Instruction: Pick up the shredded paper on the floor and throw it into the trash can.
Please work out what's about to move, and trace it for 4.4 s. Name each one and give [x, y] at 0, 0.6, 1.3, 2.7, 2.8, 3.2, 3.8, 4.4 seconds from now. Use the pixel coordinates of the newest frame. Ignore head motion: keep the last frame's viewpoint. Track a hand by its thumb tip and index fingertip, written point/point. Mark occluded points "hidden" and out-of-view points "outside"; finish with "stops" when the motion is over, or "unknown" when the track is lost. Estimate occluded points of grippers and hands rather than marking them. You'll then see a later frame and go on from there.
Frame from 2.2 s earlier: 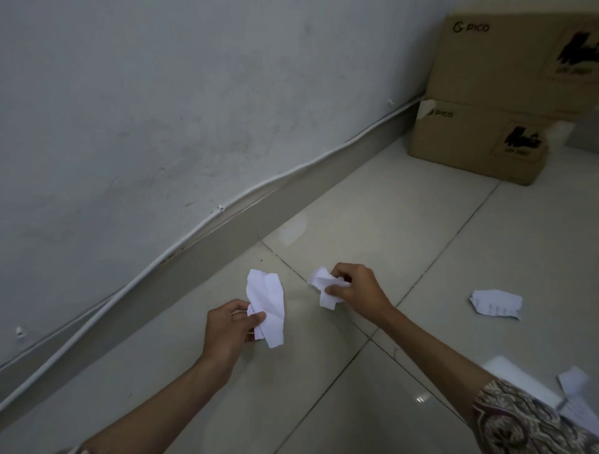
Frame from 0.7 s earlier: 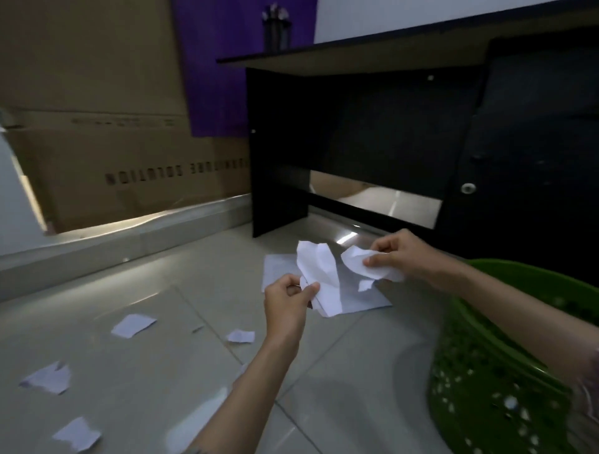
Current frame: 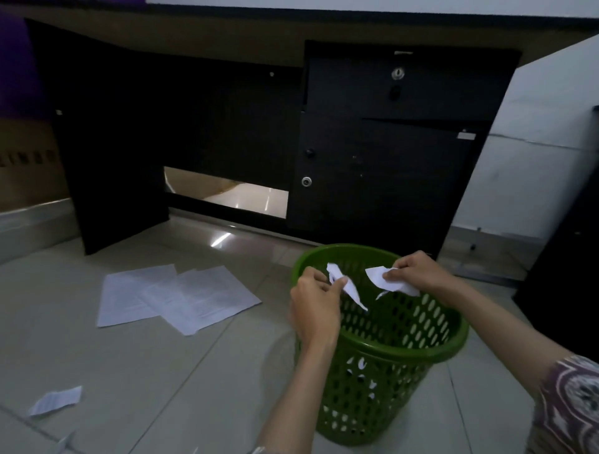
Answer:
left hand: [345, 271]/[331, 277] [224, 280]/[214, 284] outside outside outside outside outside outside
right hand: [384, 276]/[394, 284] [300, 224]/[301, 235] [20, 329]/[23, 340] outside outside outside outside outside

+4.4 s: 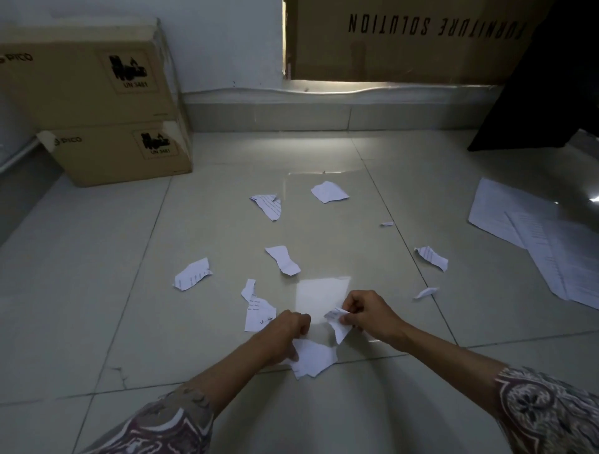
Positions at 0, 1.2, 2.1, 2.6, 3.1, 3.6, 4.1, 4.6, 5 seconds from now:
large white paper scraps: [313, 359] [156, 330] [446, 263] outside hidden hidden hidden hidden hidden
small crumpled paper scrap: [338, 324] [243, 328] [499, 292] outside hidden hidden hidden hidden hidden
squarish paper scrap with writing: [259, 315] [238, 336] outside hidden hidden hidden hidden hidden hidden
left hand: [295, 354]/[301, 335] [162, 332]/[152, 338] [418, 267]/[420, 266] outside unknown
right hand: [340, 319]/[344, 315] [251, 318]/[259, 320] [470, 288]/[493, 288] unknown

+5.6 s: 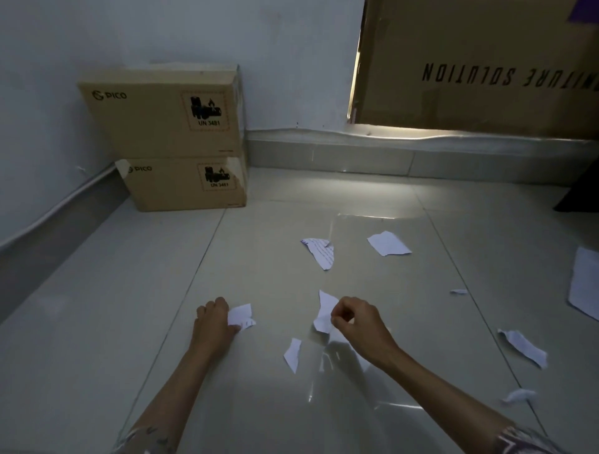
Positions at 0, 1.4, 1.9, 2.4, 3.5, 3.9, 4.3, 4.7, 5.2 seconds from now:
oblong paper scrap with blue marks: [240, 316] [307, 347] [304, 337] [258, 294] [255, 296] [257, 298] [320, 285] outside hidden
small narrow paper scrap: [293, 355] [298, 363] [299, 356] [262, 314] [258, 316] [259, 318] [317, 304] hidden hidden
hourglass-shaped paper scrap: [326, 313] [343, 300] [327, 289] [317, 270] [305, 291] [310, 309] [381, 289] outside hidden
triangular printed paper scrap: [320, 252] [320, 252] [320, 252] [315, 246] [295, 271] [309, 285] [385, 261] outside hidden
left hand: [239, 323]/[225, 314] [293, 356]/[294, 350] [298, 346]/[294, 337] [264, 305]/[259, 308] [260, 305]/[257, 301] [258, 310]/[258, 304] [320, 300]/[319, 286] outside unknown
right hand: [337, 315]/[335, 320] [344, 292]/[347, 297] [328, 282]/[332, 287] [318, 264]/[320, 264] [314, 281]/[316, 285] [316, 297]/[330, 300] [395, 289]/[410, 297] outside unknown

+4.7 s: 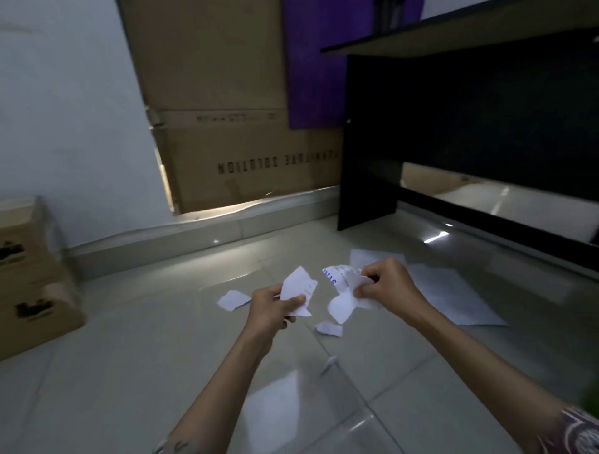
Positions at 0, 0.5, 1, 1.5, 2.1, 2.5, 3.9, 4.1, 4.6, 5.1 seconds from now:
oblong paper scrap with blue marks: [299, 288] [598, 285] hidden hidden hidden hidden hidden hidden hidden hidden
hourglass-shaped paper scrap: [344, 303] outside outside hidden hidden hidden hidden hidden hidden hidden
triangular printed paper scrap: [341, 277] outside outside hidden hidden hidden hidden hidden hidden hidden
wide blank paper scrap: [234, 301] [234, 301] [234, 301] [234, 301] [234, 301] [234, 301] [241, 293] [245, 290] [259, 286] [272, 282]
tiny paper sliver: [291, 311] [291, 311] [291, 311] [291, 311] [291, 311] [291, 311] [286, 311] [285, 301] [323, 298] hidden
left hand: [303, 300]/[303, 300] outside outside [595, 289]/[587, 284] [347, 296]/[345, 297] [263, 300]/[262, 304] [241, 296]/[237, 297] [245, 291]/[245, 290] [254, 285]/[256, 288] [268, 281]/[270, 281]
right hand: [357, 294]/[372, 295] outside outside outside [410, 291]/[408, 297] [353, 315]/[353, 321] [287, 309]/[288, 312] [285, 301]/[288, 308] [324, 303]/[326, 300] [335, 330]/[335, 336]

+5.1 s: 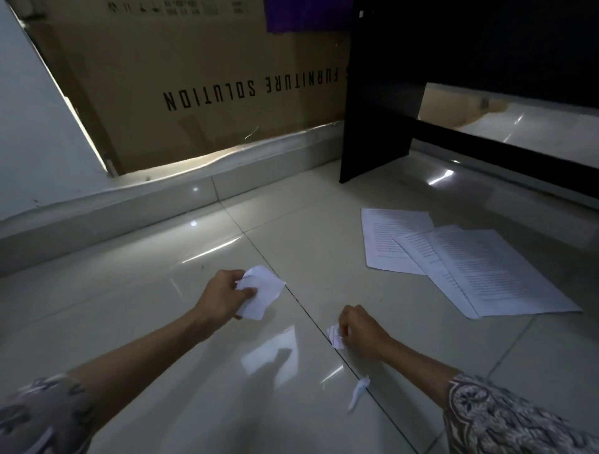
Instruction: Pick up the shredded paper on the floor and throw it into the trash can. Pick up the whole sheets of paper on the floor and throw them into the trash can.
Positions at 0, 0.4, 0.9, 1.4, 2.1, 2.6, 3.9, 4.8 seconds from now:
wide blank paper scrap: [260, 291] [263, 318] [275, 350] [294, 335] outside outside hidden hidden
curved printed paper scrap: [336, 336] [362, 340] [362, 392] [377, 365] outside hidden hidden hidden
thin twisted paper strip: [358, 392] [358, 392] [350, 397] [362, 354] outside hidden hidden hidden
stack of whole printed paper sheets: [461, 262] [461, 262] [461, 262] [461, 262] [461, 262] [461, 262] [461, 262] [448, 256]
left hand: [252, 287]/[257, 287] [256, 312]/[258, 310] [266, 341]/[269, 343] [287, 328]/[292, 327] outside outside [537, 221]/[523, 229] [405, 261]/[383, 246]
right hand: [350, 334]/[351, 339] [360, 340]/[348, 318] [374, 389]/[371, 393] [380, 359]/[386, 364] outside unknown

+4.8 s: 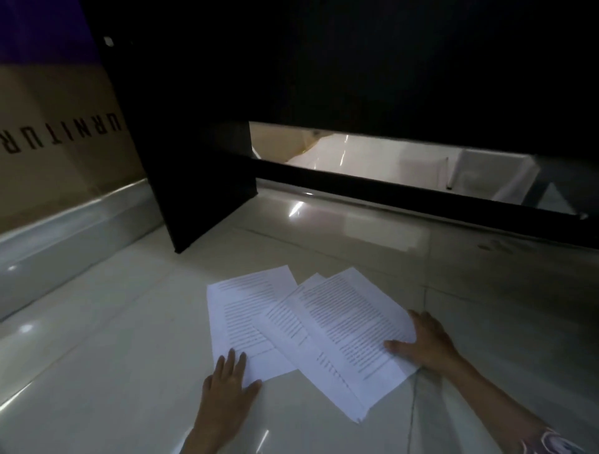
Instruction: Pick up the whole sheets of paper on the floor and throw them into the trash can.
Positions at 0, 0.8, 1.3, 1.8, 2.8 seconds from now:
stack of whole printed paper sheets: [316, 332] [291, 358] [289, 339] [291, 336] hidden
left hand: [266, 367]/[240, 343] [266, 359]/[220, 364] [258, 361]/[255, 350] [219, 365]/[230, 361] unknown
right hand: [375, 344]/[402, 313] [317, 390]/[346, 344] [331, 365]/[346, 348] [358, 335]/[351, 321] unknown

